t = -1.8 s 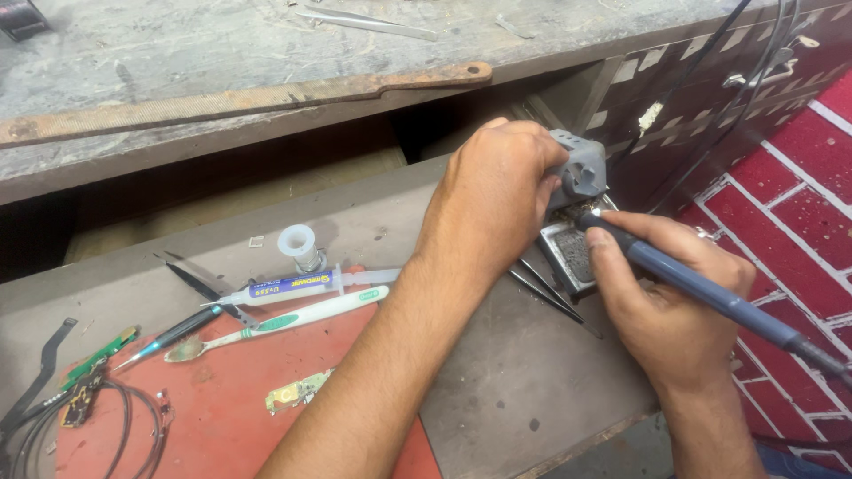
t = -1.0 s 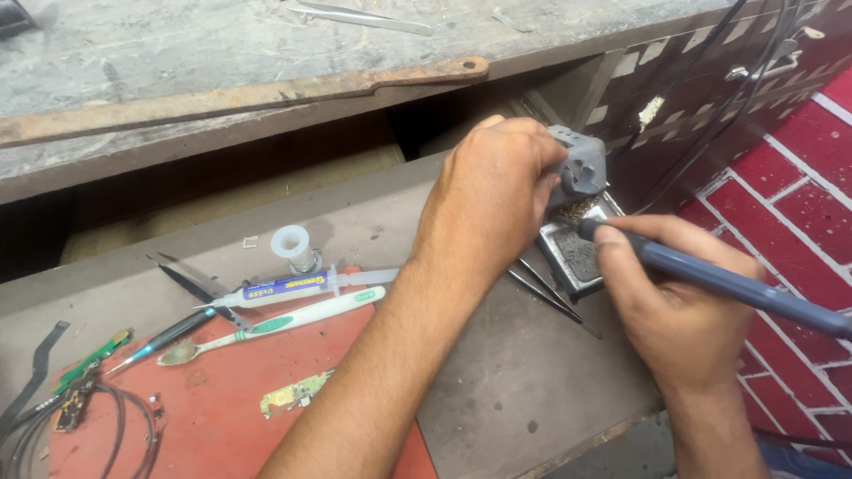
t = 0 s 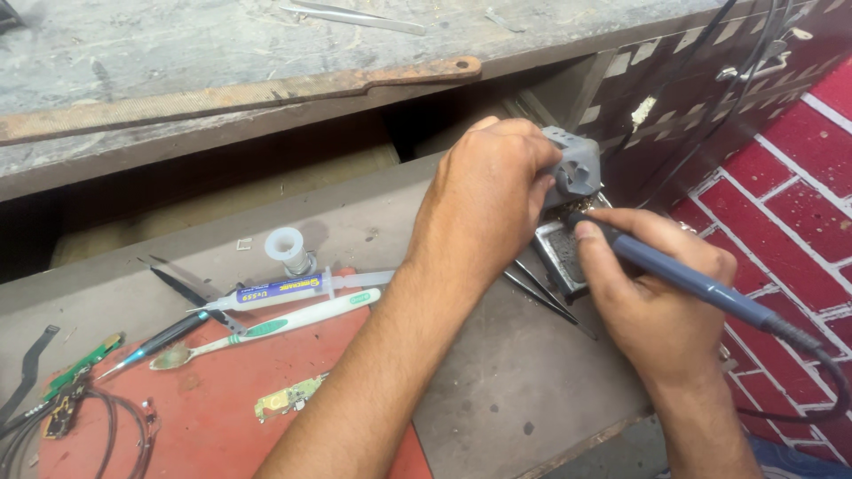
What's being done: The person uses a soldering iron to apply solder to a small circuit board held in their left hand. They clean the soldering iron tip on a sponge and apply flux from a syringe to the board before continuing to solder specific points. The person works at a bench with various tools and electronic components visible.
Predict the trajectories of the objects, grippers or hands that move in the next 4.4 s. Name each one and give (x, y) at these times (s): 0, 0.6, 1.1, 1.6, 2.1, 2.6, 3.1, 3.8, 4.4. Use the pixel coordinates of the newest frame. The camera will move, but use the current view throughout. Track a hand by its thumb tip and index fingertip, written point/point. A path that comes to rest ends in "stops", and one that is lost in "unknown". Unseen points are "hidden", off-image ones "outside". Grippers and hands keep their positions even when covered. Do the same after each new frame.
blue soldering iron: (666, 269) (678, 265) (676, 276) (686, 272) (675, 274) (683, 273) (670, 271) (673, 269) (680, 270)

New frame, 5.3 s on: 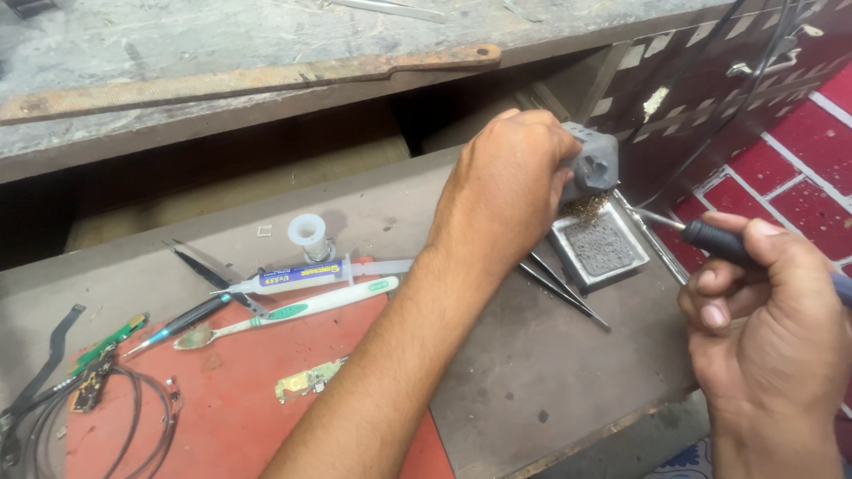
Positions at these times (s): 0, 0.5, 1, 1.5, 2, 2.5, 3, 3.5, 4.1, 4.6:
blue soldering iron: (785, 262) (792, 284) (624, 290) (479, 309) (515, 368) (514, 383) (468, 420) (494, 373) (477, 337) (477, 331)
small yellow-green circuit board: (311, 379) (311, 379) (311, 379) (311, 379) (303, 394) (321, 385) (321, 386) (323, 387) (323, 394) (316, 405)
left hand: (564, 176)/(577, 153) (555, 173)/(571, 160) (363, 208)/(372, 194) (233, 325)/(245, 299) (260, 391)/(274, 366) (288, 400)/(289, 382) (292, 401)/(292, 393) (289, 404)/(296, 392) (294, 407)/(285, 395) (282, 415)/(284, 395)
right hand: (765, 232)/(721, 225) (765, 250)/(716, 253) (563, 263)/(538, 246) (391, 292)/(376, 276) (426, 376)/(422, 342) (419, 393)/(425, 357) (391, 408)/(390, 377) (411, 397)/(405, 363) (390, 374)/(393, 345) (394, 381)/(396, 359)

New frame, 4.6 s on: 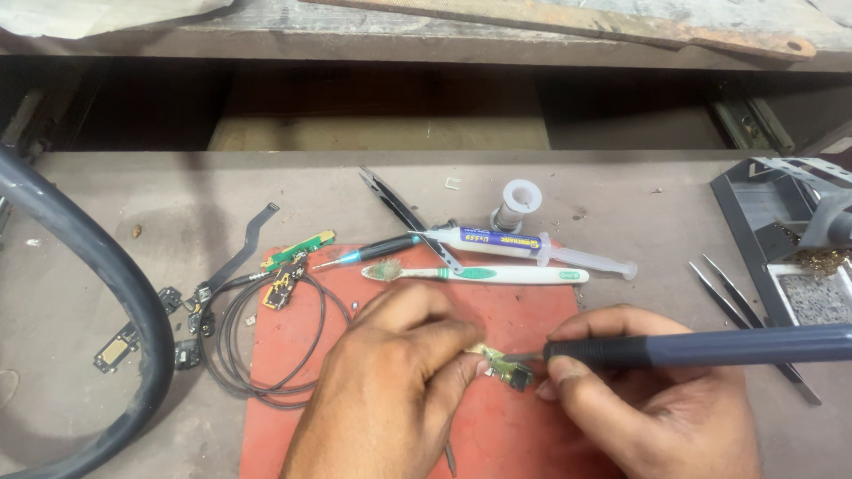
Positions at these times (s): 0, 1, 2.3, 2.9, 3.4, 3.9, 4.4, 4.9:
blue soldering iron: (690, 349) (672, 340) (670, 344) (666, 347) (671, 351) (671, 357) (675, 350) (675, 349)
left hand: (474, 365)/(478, 345) (457, 364)/(476, 341) (458, 364)/(474, 342) (456, 367)/(475, 344) (449, 360)/(469, 343) stops
right hand: (563, 368)/(568, 347) (550, 367)/(554, 358) (543, 374)/(553, 362) (546, 379)/(548, 364) (548, 377)/(551, 361) (544, 378)/(548, 363) (552, 372)/(547, 361) (553, 373)/(547, 361)

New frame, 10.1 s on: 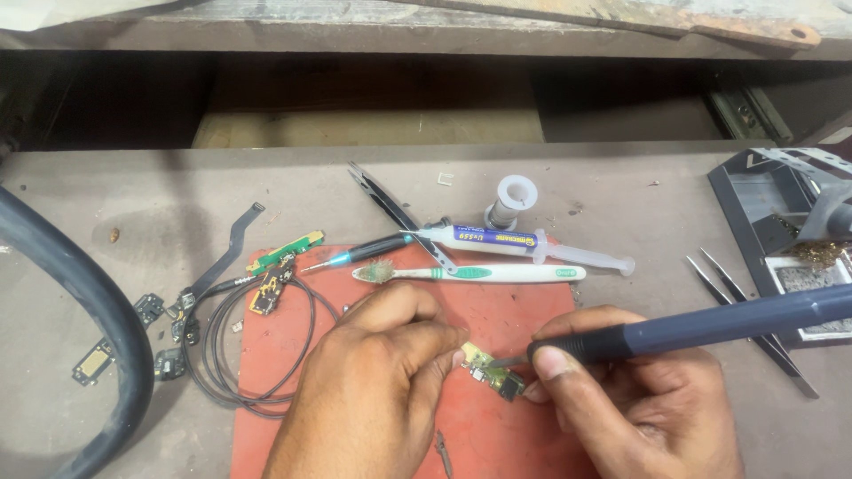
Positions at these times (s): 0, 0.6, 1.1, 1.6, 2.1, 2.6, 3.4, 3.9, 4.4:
blue soldering iron: (674, 331) (677, 342) (678, 352) (673, 349) (676, 345) (674, 347) (676, 345) stops
right hand: (552, 361)/(547, 350) (572, 361)/(560, 351) (564, 367)/(560, 357) (563, 365)/(561, 353) (568, 361)/(560, 354) (562, 364)/(557, 357) (569, 361)/(559, 354) stops

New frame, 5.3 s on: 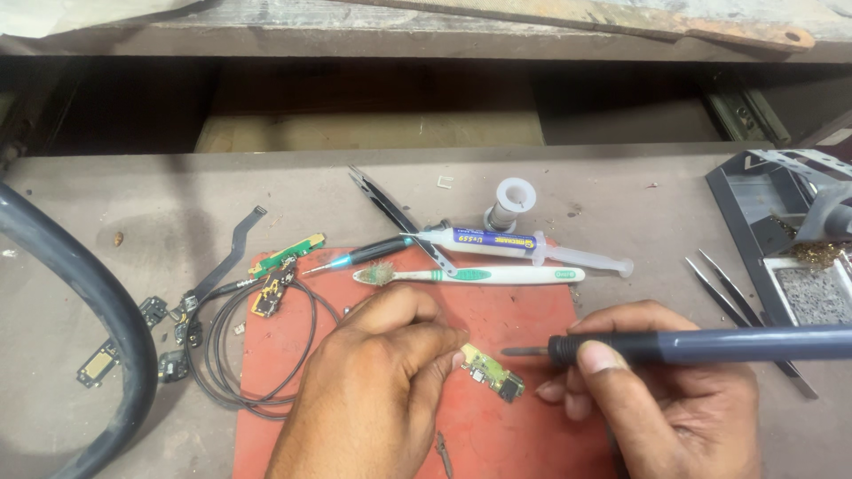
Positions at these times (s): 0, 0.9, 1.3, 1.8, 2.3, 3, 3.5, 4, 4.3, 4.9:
blue soldering iron: (692, 346) (655, 434) (655, 435) (656, 435) (655, 437) (658, 427) stops
right hand: (591, 352)/(575, 344) (548, 399)/(555, 371) (548, 398)/(556, 371) stops

